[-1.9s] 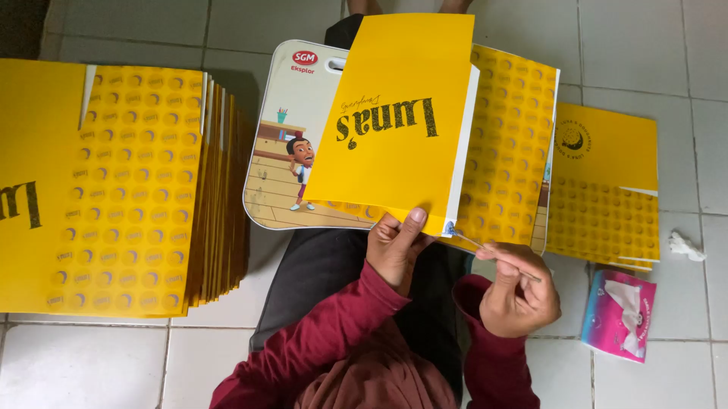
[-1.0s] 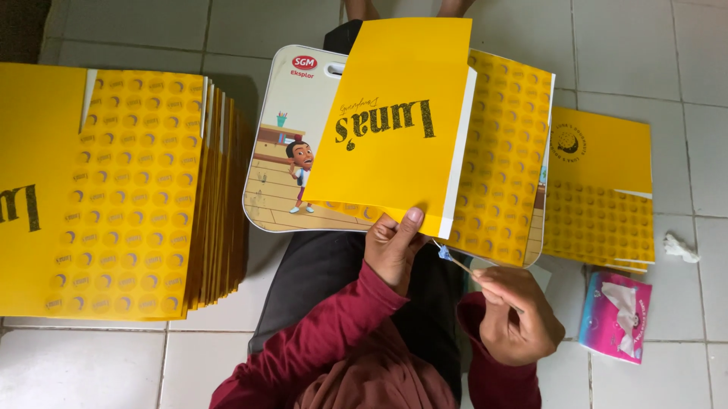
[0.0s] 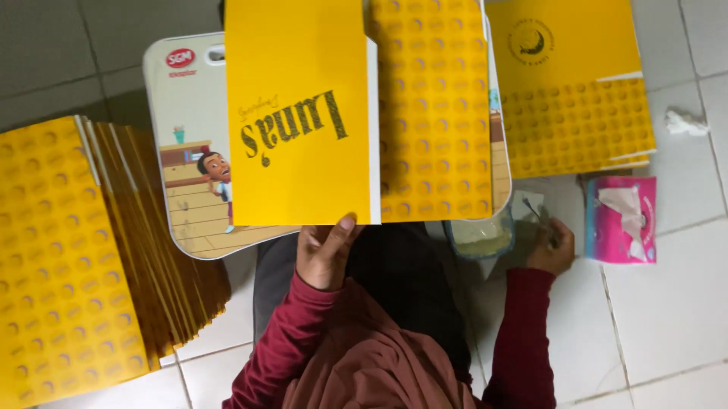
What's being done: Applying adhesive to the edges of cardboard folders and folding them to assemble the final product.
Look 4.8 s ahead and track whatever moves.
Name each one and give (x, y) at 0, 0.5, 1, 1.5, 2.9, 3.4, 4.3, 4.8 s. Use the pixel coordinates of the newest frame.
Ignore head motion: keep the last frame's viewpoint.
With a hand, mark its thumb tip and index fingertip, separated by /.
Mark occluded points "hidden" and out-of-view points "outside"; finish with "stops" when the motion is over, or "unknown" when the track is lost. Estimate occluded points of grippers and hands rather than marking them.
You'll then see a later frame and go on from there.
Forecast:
yellow Luna's cardboard folder: (362, 105) (353, 100) (357, 102) (364, 95) (328, 102) (324, 103) (334, 103) (329, 100)
left hand: (346, 216)/(333, 211) (354, 213)/(329, 242) (344, 215)/(339, 193) (351, 210)/(344, 190) (318, 206)/(322, 189) (323, 210)/(327, 197) (343, 209)/(346, 202) (343, 206)/(345, 196)
right hand: (544, 225)/(557, 218) (544, 207)/(543, 197) (545, 214)/(546, 206) (411, 229)/(398, 217) (389, 215)/(403, 176) (387, 210)/(403, 175) (373, 206)/(387, 202) (369, 205)/(384, 200)

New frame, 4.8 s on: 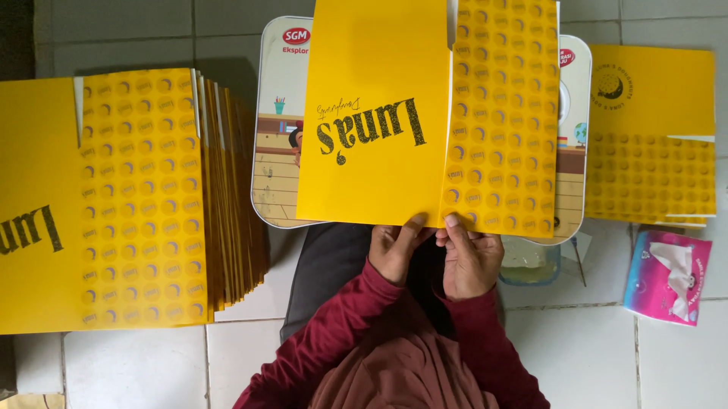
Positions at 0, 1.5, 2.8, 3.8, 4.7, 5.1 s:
yellow Luna's cardboard folder: (432, 114) (427, 130) (429, 123) (426, 123) stops
left hand: (423, 214)/(427, 205) (431, 203)/(430, 183) (434, 109)/(436, 90) (439, 134)/(442, 86) (438, 133)/(443, 86) (428, 114)/(440, 88)
right hand: (445, 219)/(460, 217) (452, 242)/(443, 233) (435, 243)/(423, 229) (433, 238)/(427, 229) (429, 198)/(435, 200) (427, 147)/(429, 154)

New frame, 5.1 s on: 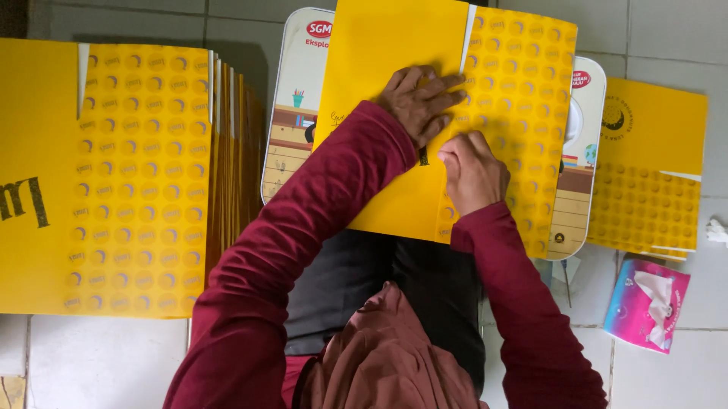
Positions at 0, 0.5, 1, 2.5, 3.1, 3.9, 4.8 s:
yellow Luna's cardboard folder: (441, 127) (443, 128) (445, 122) (410, 121) (406, 125) (406, 122) (413, 124)
small white tissue wad: hidden hidden hidden (415, 213) (418, 208) (427, 165) (419, 146)
left hand: (448, 118)/(463, 94) (457, 163)/(464, 95) (459, 159)/(466, 94) (429, 161)/(428, 95) (413, 114)/(428, 93) (424, 137)/(422, 60) (410, 106)/(425, 90)
right hand: (445, 150)/(447, 158) (433, 263)/(432, 246) (570, 272)/(564, 259) (426, 213)/(415, 215) (428, 219)/(416, 208) (446, 184)/(428, 169) (436, 166)/(423, 153)

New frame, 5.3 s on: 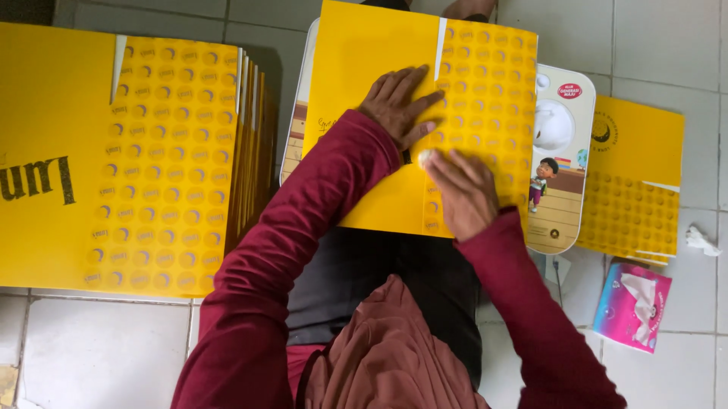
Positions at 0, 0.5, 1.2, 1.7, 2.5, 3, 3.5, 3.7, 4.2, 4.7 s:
yellow Luna's cardboard folder: (419, 123) (415, 101) (413, 103) (413, 108) (416, 98) (413, 96) (413, 98) (413, 97) (412, 93) (408, 91)
small white tissue wad: (427, 159) (432, 170) (435, 193) (439, 194) (445, 193) (441, 199) (432, 189) (430, 184) (429, 170) (427, 156)
left hand: (434, 126)/(442, 92) (434, 112)/(427, 69) (436, 112)/(429, 67) (433, 112)/(428, 69) (430, 157)/(436, 137) (440, 206)/(442, 198) (433, 194)/(443, 194) (432, 193)/(443, 196) (442, 193)/(445, 193) (448, 183)/(442, 190)
right hand: (443, 182)/(427, 164) (440, 190)/(431, 171) (457, 202)/(436, 196) (451, 207)/(441, 199) (454, 205)/(441, 200) (460, 205)/(438, 198) (453, 201)/(433, 195) (446, 195)/(428, 186) (445, 178)/(430, 171) (441, 169)/(431, 162)

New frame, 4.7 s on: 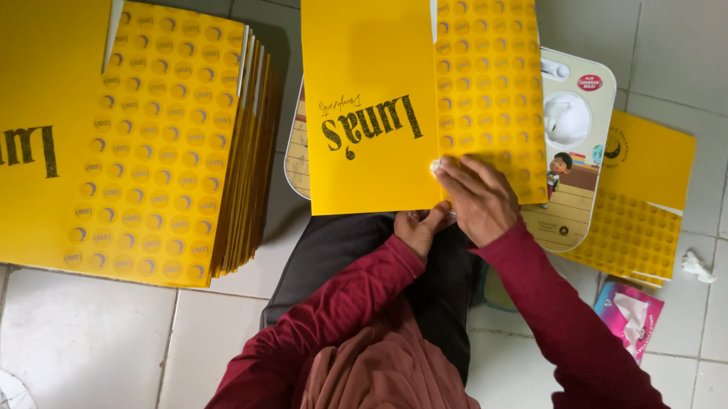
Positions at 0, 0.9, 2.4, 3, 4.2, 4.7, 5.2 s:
small white tissue wad: (437, 167) (436, 181) (436, 146) (430, 92) (432, 185) (431, 144) (430, 64)
left hand: (455, 196)/(447, 200) (454, 195)/(452, 202) (451, 203)/(448, 211) (452, 204)/(448, 211) (441, 202)/(441, 205) (435, 197)/(444, 214) (427, 200)/(439, 206)
right hand: (450, 182)/(440, 174) (455, 201)/(440, 187) (457, 166)/(439, 150) (449, 137)/(432, 96) (458, 206)/(433, 190) (449, 164)/(432, 147) (464, 115)/(429, 67)

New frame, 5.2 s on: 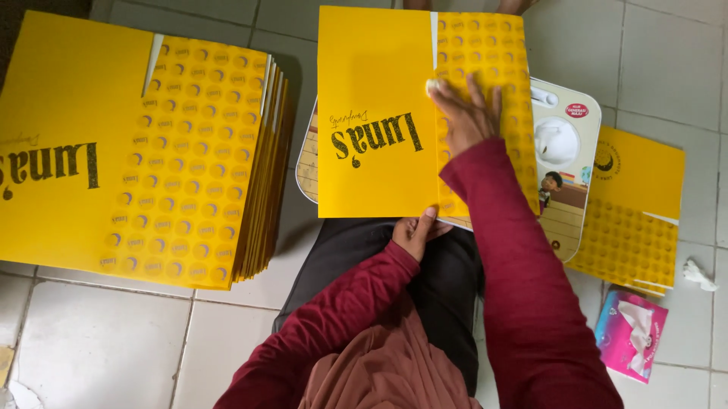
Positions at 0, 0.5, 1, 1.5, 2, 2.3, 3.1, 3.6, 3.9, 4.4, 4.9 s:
small white tissue wad: (432, 86) (437, 192) (432, 71) (438, 206) (446, 194) (446, 194) (453, 200) (433, 132) (439, 60) (438, 188) (435, 60)
left hand: (432, 210)/(444, 216) (439, 201)/(450, 210) (443, 203)/(446, 233) (433, 204)/(448, 217) (432, 205)/(443, 216) (426, 201)/(438, 210) (450, 206)/(447, 202) (451, 206)/(445, 203) (443, 212)/(446, 204) (450, 211)/(447, 211) (444, 209)/(441, 208)
right hand: (464, 131)/(431, 89) (455, 203)/(440, 195) (454, 101)/(434, 75) (459, 226)/(441, 215) (446, 216)/(445, 196) (451, 203)/(451, 199) (460, 216)/(458, 209) (438, 149)/(438, 139) (444, 80)/(436, 67) (451, 207)/(440, 191) (439, 89)/(435, 62)

